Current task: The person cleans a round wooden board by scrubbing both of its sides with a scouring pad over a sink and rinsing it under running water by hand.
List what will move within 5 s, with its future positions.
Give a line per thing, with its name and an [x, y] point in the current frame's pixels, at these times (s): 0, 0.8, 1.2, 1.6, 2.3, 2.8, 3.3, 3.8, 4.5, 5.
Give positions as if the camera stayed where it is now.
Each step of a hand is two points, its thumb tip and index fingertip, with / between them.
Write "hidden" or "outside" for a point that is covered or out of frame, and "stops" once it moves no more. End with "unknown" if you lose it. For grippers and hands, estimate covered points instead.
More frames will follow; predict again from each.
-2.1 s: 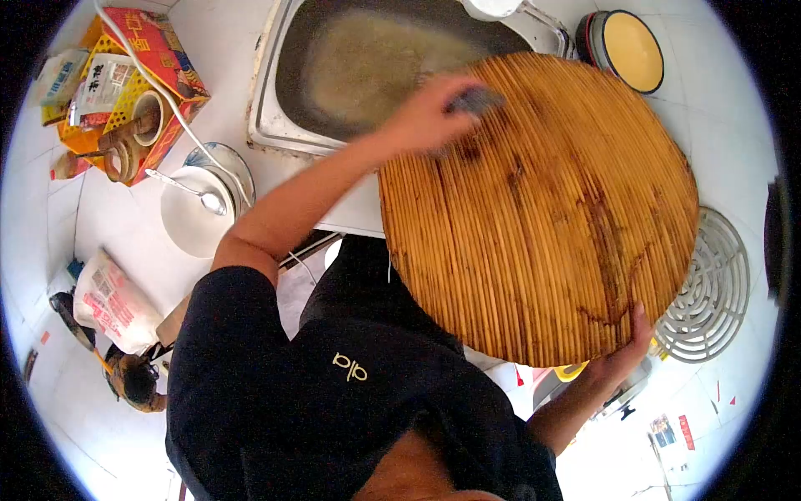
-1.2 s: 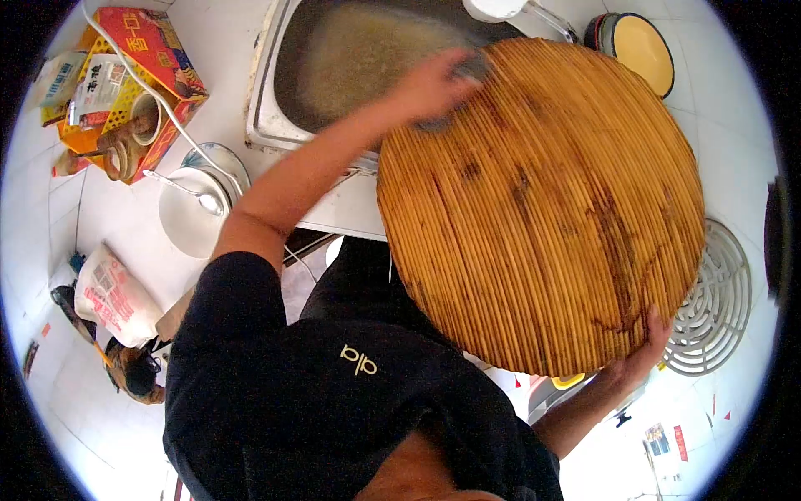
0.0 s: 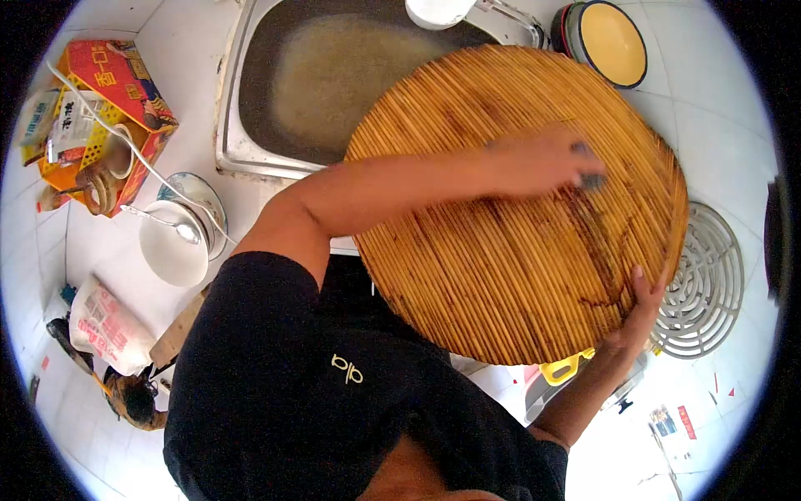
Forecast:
large light round wooden board: [516, 205] [523, 201] [522, 204] [558, 228] [553, 238] [551, 234] [552, 232] [546, 223] [525, 210] [431, 196]
steel wool scouring pad: [586, 167] [410, 90] [416, 87] [319, 77] [323, 87] [323, 87] [323, 87] [323, 87] [323, 87] hidden
round metal sink stopper: hidden hidden hidden hidden hidden hidden [390, 75] [324, 95] stops
left hand: [575, 184]/[601, 170] [414, 109]/[405, 81] [412, 101]/[410, 79] [351, 72]/[345, 52] [444, 33]/[435, 33] [371, 94]/[377, 84] [350, 63]/[341, 43] [298, 93]/[287, 75] outside/[509, 14] outside
right hand: [638, 267]/[655, 248] [636, 283]/[652, 271] [636, 284]/[655, 268] [660, 325]/[675, 310] [652, 327]/[667, 310] [649, 324]/[662, 312] [646, 322]/[660, 308] [649, 302]/[665, 283] [622, 290]/[641, 273] [507, 291]/[516, 265]

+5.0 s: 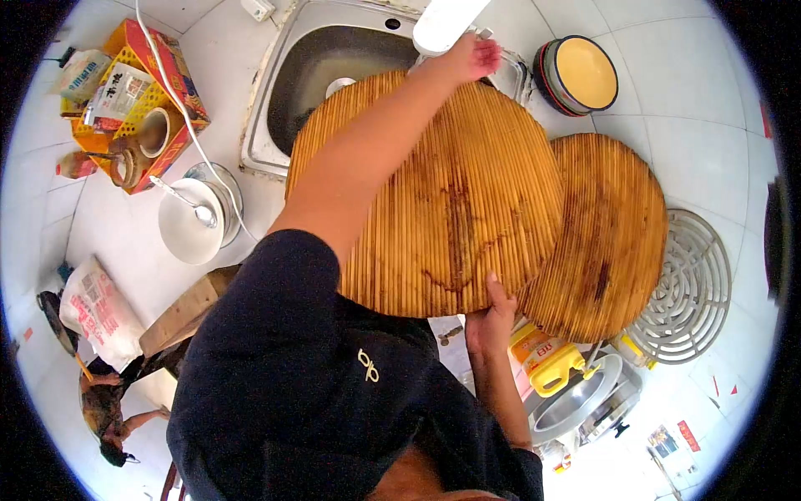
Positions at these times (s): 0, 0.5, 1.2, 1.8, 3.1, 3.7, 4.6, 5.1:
large light round wooden board: [425, 194] [405, 185] [408, 180] [408, 181] [396, 178] [372, 182] [376, 187] [338, 172]
white faucet handle: [483, 36] [478, 37] [483, 33] [474, 36] [469, 50] stops
left hand: [471, 32]/[484, 37] [426, 45]/[441, 55] [484, 21]/[492, 37] [479, 40]/[485, 51] [413, 64]/[423, 70] [442, 173]/[451, 143] [355, 44]/[334, 59] [238, 65]/[229, 84]
right hand: [492, 276]/[500, 258] [461, 266]/[467, 246] [459, 268]/[462, 250] [460, 267]/[461, 250] [432, 281]/[436, 262] [428, 277]/[429, 259] [472, 251]/[464, 238] [467, 157]/[476, 149]

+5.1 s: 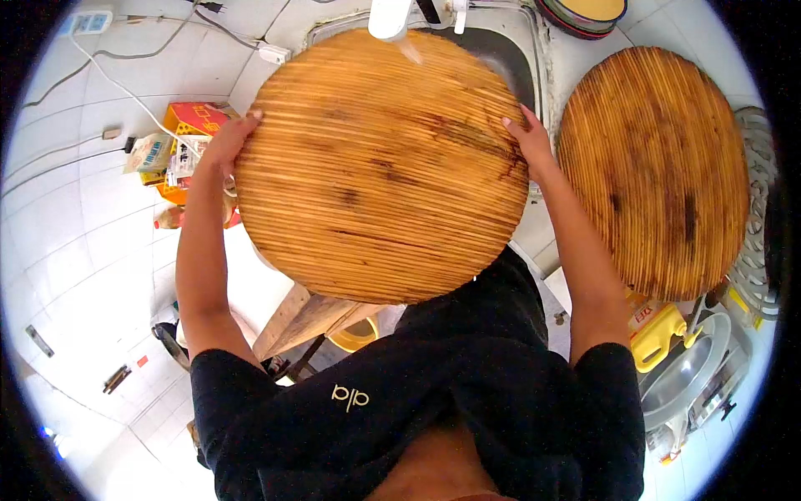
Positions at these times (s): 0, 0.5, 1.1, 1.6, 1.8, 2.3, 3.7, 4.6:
large light round wooden board: [382, 167] [388, 189] [372, 170] [384, 170] [387, 171] [361, 161] [439, 174] [485, 169]
left hand: [264, 111]/[269, 125] [256, 191]/[271, 187] [287, 233]/[287, 223] [313, 237]/[321, 226] [314, 240]/[319, 225] [360, 255]/[352, 234] [336, 207]/[347, 202] [391, 79]/[394, 82]
right hand: [505, 117]/[517, 107] [460, 85]/[467, 75] [336, 233]/[308, 203] [399, 93]/[414, 81] [356, 176]/[351, 142] [422, 100]/[438, 81] [545, 110]/[544, 116] [594, 259]/[582, 233]

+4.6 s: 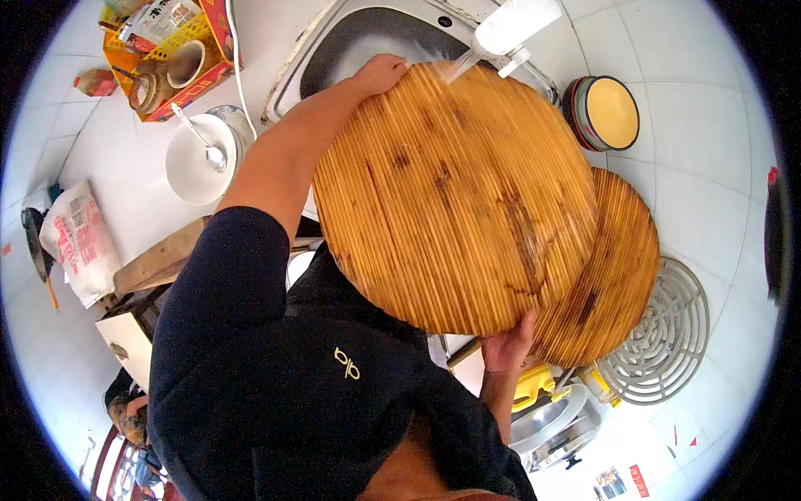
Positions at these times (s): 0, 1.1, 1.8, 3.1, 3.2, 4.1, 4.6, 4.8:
large light round wooden board: [454, 198] [477, 207] [506, 216] [381, 193] [378, 186] [316, 79] [275, 28] outside
darker round wooden board with black mark: [607, 269] [607, 269] [607, 269] [607, 269] [607, 269] [571, 267] [524, 259] [480, 226]
left hand: [408, 67]/[404, 69] [454, 137]/[458, 108] [455, 199]/[466, 166] [281, 12]/[286, 26] [263, 1]/[267, 14] unknown
right hand: [526, 315]/[513, 289] [461, 324]/[473, 298] [458, 322]/[479, 298] [482, 292]/[466, 262] [492, 274]/[473, 245] [525, 319]/[526, 307] [501, 357]/[510, 338] [477, 331]/[482, 310]

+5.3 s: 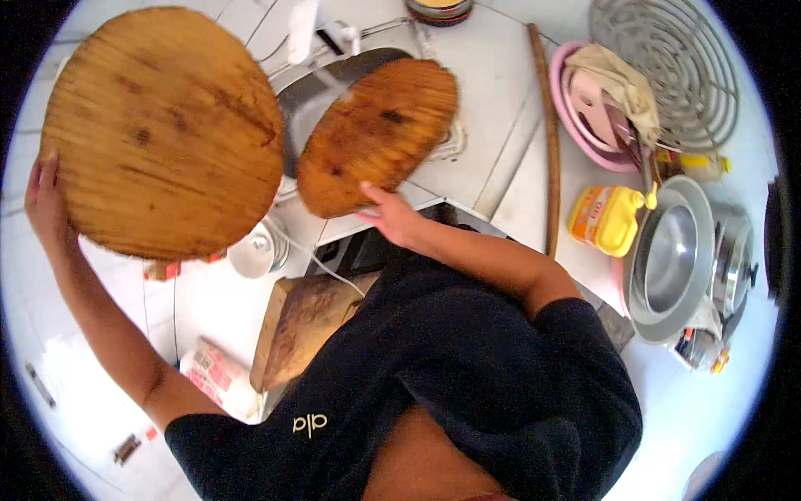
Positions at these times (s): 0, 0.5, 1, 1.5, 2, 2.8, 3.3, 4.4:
large light round wooden board: [163, 133] [164, 148] [169, 145] [178, 134] [175, 136] [176, 152] [201, 148] [205, 32]
left hand: [52, 153]/[55, 146] [47, 139]/[46, 134] [68, 91]/[60, 92] [84, 66]/[80, 61] [78, 65]/[76, 65] [39, 108]/[42, 109] [70, 131]/[75, 132] unknown
right hand: [364, 184]/[362, 179] [372, 201]/[367, 208] [411, 183]/[398, 191] [428, 155]/[410, 163] [410, 147]/[391, 155] [296, 169]/[300, 157] [307, 159]/[312, 151] [518, 95]/[509, 83]

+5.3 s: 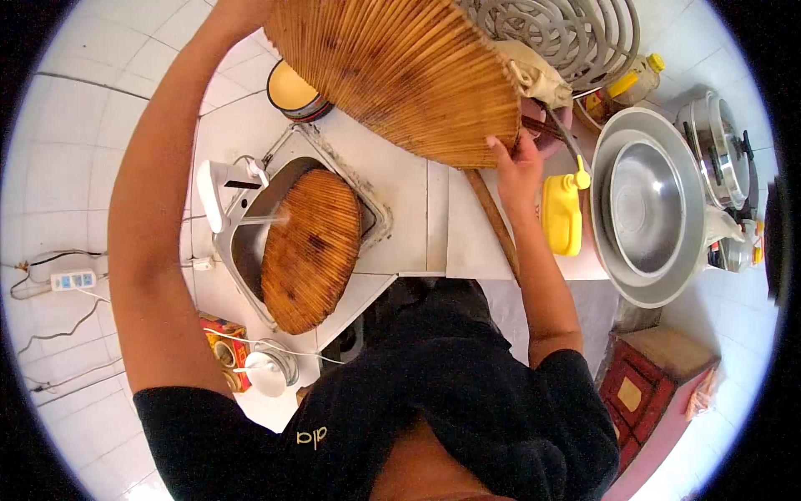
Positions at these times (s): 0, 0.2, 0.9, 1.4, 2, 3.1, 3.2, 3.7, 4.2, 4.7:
large light round wooden board: [398, 65] [426, 98] [474, 122] [441, 155] [454, 113] [365, 139] stops
darker round wooden board with black mark: [310, 250] [310, 250] [310, 250] [310, 250] [310, 250] [301, 256] [298, 259] [295, 270] [301, 265] [299, 258]
steel wool scouring pad: hidden hidden hidden hidden hidden hidden hidden hidden [269, 284] [294, 277]
left hand: outside [311, 23]/outside [458, 239]/[447, 236] [399, 237]/[395, 218] [385, 234]/[382, 212] [265, 197]/[278, 192] [287, 208]/[290, 204] [250, 290]/[243, 282] [290, 314]/[276, 306] [305, 271]/[296, 257]
right hand: [491, 136]/[501, 124] [504, 113]/[509, 105] [509, 113]/[532, 97] [521, 139]/[534, 122] [513, 152]/[543, 127] [339, 236]/[347, 221] [335, 236]/[345, 222] [326, 233]/[338, 214] [332, 209]/[345, 191] [338, 211]/[349, 189]

